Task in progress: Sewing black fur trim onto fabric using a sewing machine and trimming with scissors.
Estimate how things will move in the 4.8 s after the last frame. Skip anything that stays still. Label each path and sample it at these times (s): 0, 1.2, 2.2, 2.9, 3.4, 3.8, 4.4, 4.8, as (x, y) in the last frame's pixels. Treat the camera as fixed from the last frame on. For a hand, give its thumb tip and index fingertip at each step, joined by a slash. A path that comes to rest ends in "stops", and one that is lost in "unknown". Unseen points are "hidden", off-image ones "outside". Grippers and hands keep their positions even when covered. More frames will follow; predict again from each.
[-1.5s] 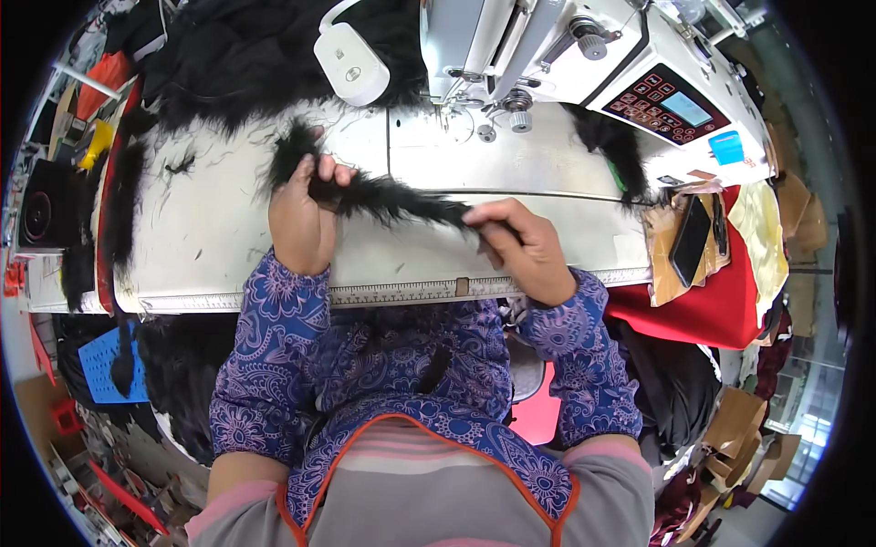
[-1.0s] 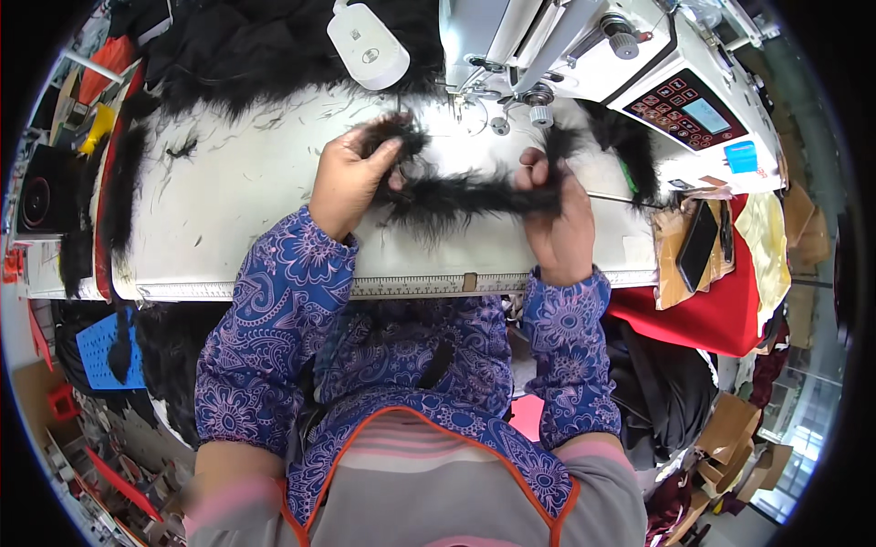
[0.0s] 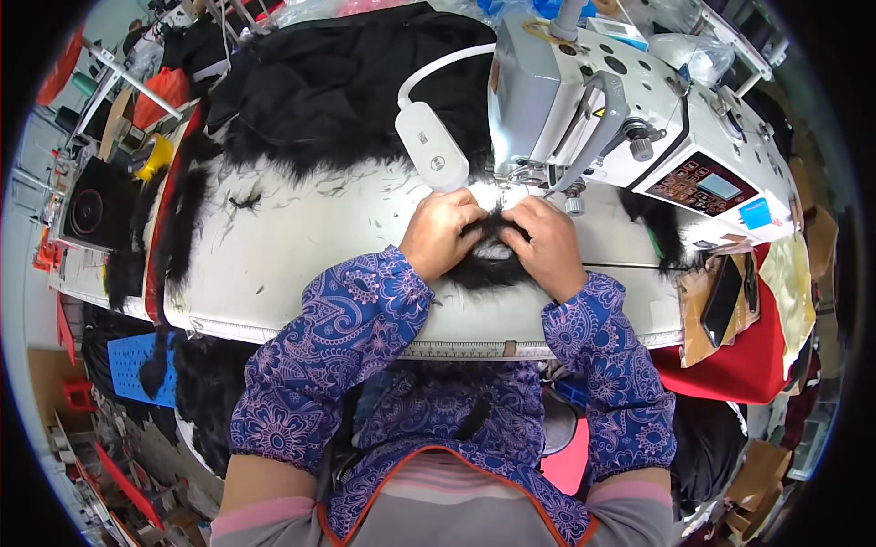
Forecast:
black fur trim strip: (489, 257) (494, 228) (498, 222) (503, 227) (489, 279) (505, 288) (614, 216) (614, 216)
left hand: (476, 233)/(483, 216) (489, 200)/(487, 186) (490, 187)/(491, 173) (485, 195)/(484, 180) (479, 252)/(477, 237) (506, 232)/(486, 206) (490, 212)/(484, 209) (496, 207)/(492, 202)
right hand: (507, 231)/(510, 220) (514, 199)/(516, 188) (512, 186)/(518, 169) (510, 195)/(514, 179) (511, 256)/(522, 245) (537, 265)/(546, 254) (527, 210)/(524, 198) (527, 207)/(524, 196)

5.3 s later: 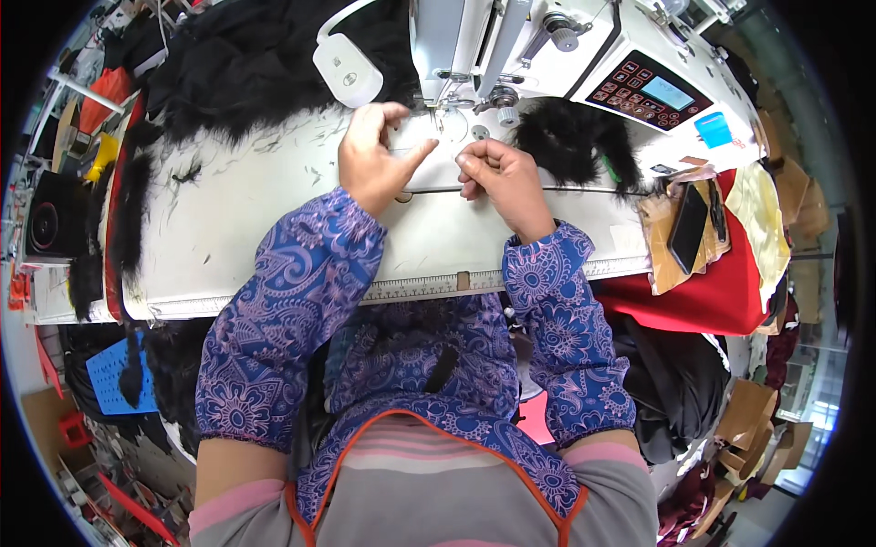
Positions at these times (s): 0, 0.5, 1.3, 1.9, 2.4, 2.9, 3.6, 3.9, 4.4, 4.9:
black-handled scissors: (716, 215) (716, 215) (716, 215) (716, 215) (716, 215) (712, 196) (513, 321) (510, 299) (722, 240) (739, 190)
thin black thread: (454, 153) (449, 146) (454, 139) (437, 135) (497, 241) (511, 246) (508, 240) (509, 239) (502, 237) (502, 237)
left hand: (434, 144)/(408, 124) (439, 119)/(430, 118) (430, 117)/(424, 115) (425, 157)/(425, 152) (436, 212)/(449, 205) (440, 200)/(449, 193) (449, 194)/(451, 188) (451, 193)/(455, 189) (422, 145)/(423, 140) (428, 133)/(429, 128)
right hand: (459, 158)/(455, 162) (459, 161)/(456, 164) (466, 151)/(467, 154) (447, 117)/(437, 120) (555, 267)/(556, 259) (701, 207)/(711, 206) (532, 396)/(527, 374) (520, 353)/(520, 349) (708, 256)/(718, 260) (756, 171)/(754, 172)

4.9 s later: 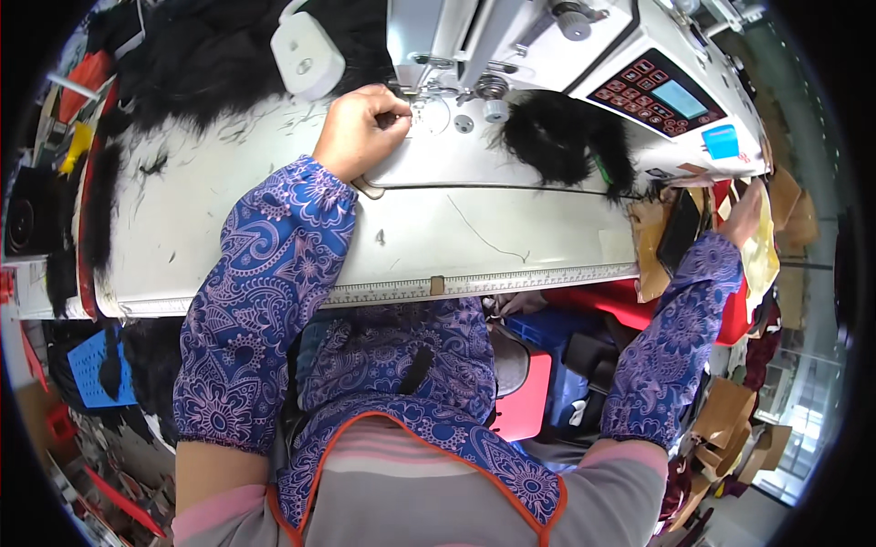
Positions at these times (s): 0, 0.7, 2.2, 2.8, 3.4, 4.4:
left hand: (406, 121)/(408, 115) (418, 112)/(416, 103) (426, 112)/(420, 100) (426, 115)/(419, 104) (421, 118)/(419, 105) (383, 104)/(383, 82)
right hand: (753, 184)/(750, 184) (438, 116)/(440, 108) (433, 118)/(436, 110) (438, 119)/(440, 111) (437, 117)/(439, 113) (501, 97)/(509, 87)

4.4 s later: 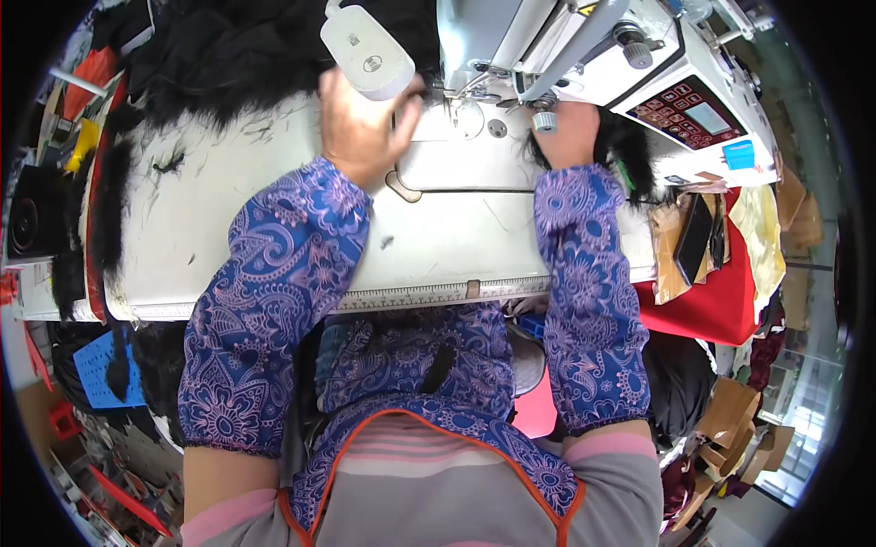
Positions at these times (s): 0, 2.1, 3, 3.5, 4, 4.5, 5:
black fur trim strip: (591, 141) (591, 141) (591, 141) (591, 141) (591, 141) (593, 141) (458, 240)
black fur-trimmed garment: (239, 57) (137, 111) (198, 133) (180, 153) (194, 105) (201, 86) (186, 97)
left hand: (415, 105)/(417, 83) (65, 88)/(79, 70) (212, 184)/(196, 183) (309, 248)/(283, 204) (106, 123)/(119, 113) (314, 163)/(307, 120) (442, 210)/(441, 214)
right hand: (528, 101)/(535, 91) (176, 183)/(155, 165) (195, 72)/(177, 76) (193, 84)/(187, 98) (273, 251)/(223, 231) (572, 172)/(584, 158) (486, 206)/(476, 196)

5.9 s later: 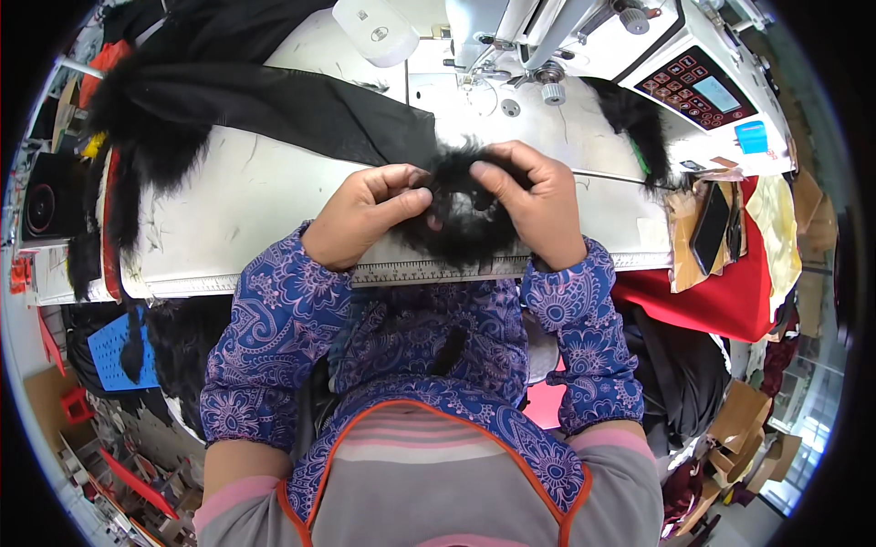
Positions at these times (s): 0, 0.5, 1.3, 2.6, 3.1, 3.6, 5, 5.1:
black fur trim strip: (463, 205) (435, 239) (416, 275) (346, 230) (331, 205) (323, 196) (319, 183) (314, 184)
black fur-trimmed garment: (205, 79) (205, 79) (204, 82) (186, 106) (190, 107) (180, 115) (163, 102) (158, 108)
left hand: (427, 181)/(438, 184) (434, 207)/(437, 199) (341, 175)/(342, 157) (346, 210)/(347, 174) (300, 232)/(266, 221) (300, 196)/(291, 178) (303, 176)/(306, 138) (298, 179)/(293, 139)
right hand: (470, 178)/(472, 169) (459, 219)/(458, 195) (449, 270)/(445, 249) (381, 196)/(387, 181) (362, 187)/(362, 180) (349, 181)/(346, 170) (347, 168)/(338, 150) (337, 184)/(325, 166)

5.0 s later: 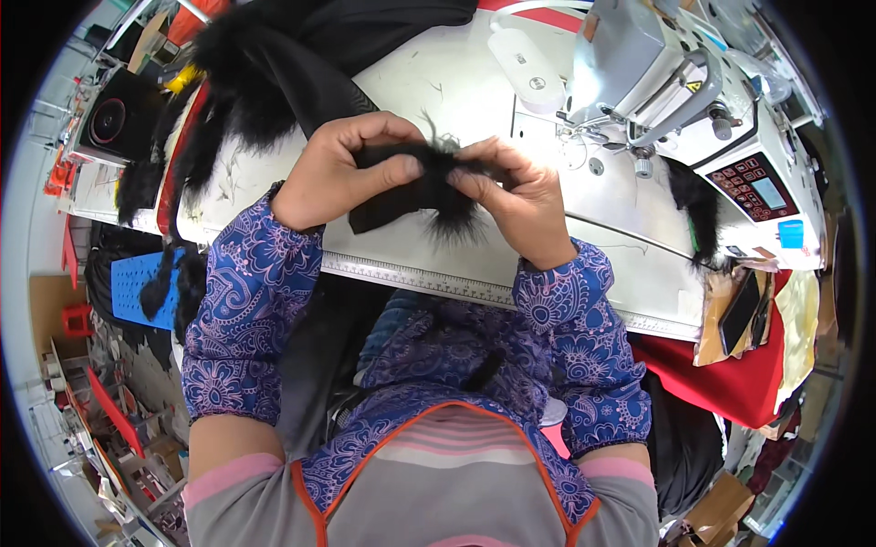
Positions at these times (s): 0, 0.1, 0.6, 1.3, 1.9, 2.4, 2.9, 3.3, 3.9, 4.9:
black fur trim strip: (445, 189) (442, 188) (440, 195) (433, 202) (435, 193) (477, 157) (489, 163) (537, 153) (530, 139) (541, 152)
black fur-trimmed garment: (301, 62) (294, 65) (298, 75) (298, 80) (336, 36) (337, 41) (339, 41) (359, 40) (329, 39) (369, 55)
left hand: (413, 177)/(423, 143) (408, 178)/(411, 140) (413, 218)/(421, 165) (404, 202)/(417, 152) (383, 23)/(389, 16) (487, 132)/(493, 116) (518, 122)/(510, 111) (553, 108)/(545, 91) (481, 48)/(478, 36) (523, 168)/(538, 161)
right hand: (454, 182)/(450, 163) (441, 193)/(435, 174) (452, 205)/(438, 184) (439, 208)/(436, 179) (479, 241)/(464, 228) (508, 183)/(506, 169) (535, 199)/(534, 183) (567, 181)/(567, 165) (566, 169)/(565, 156) (571, 186)/(569, 166)

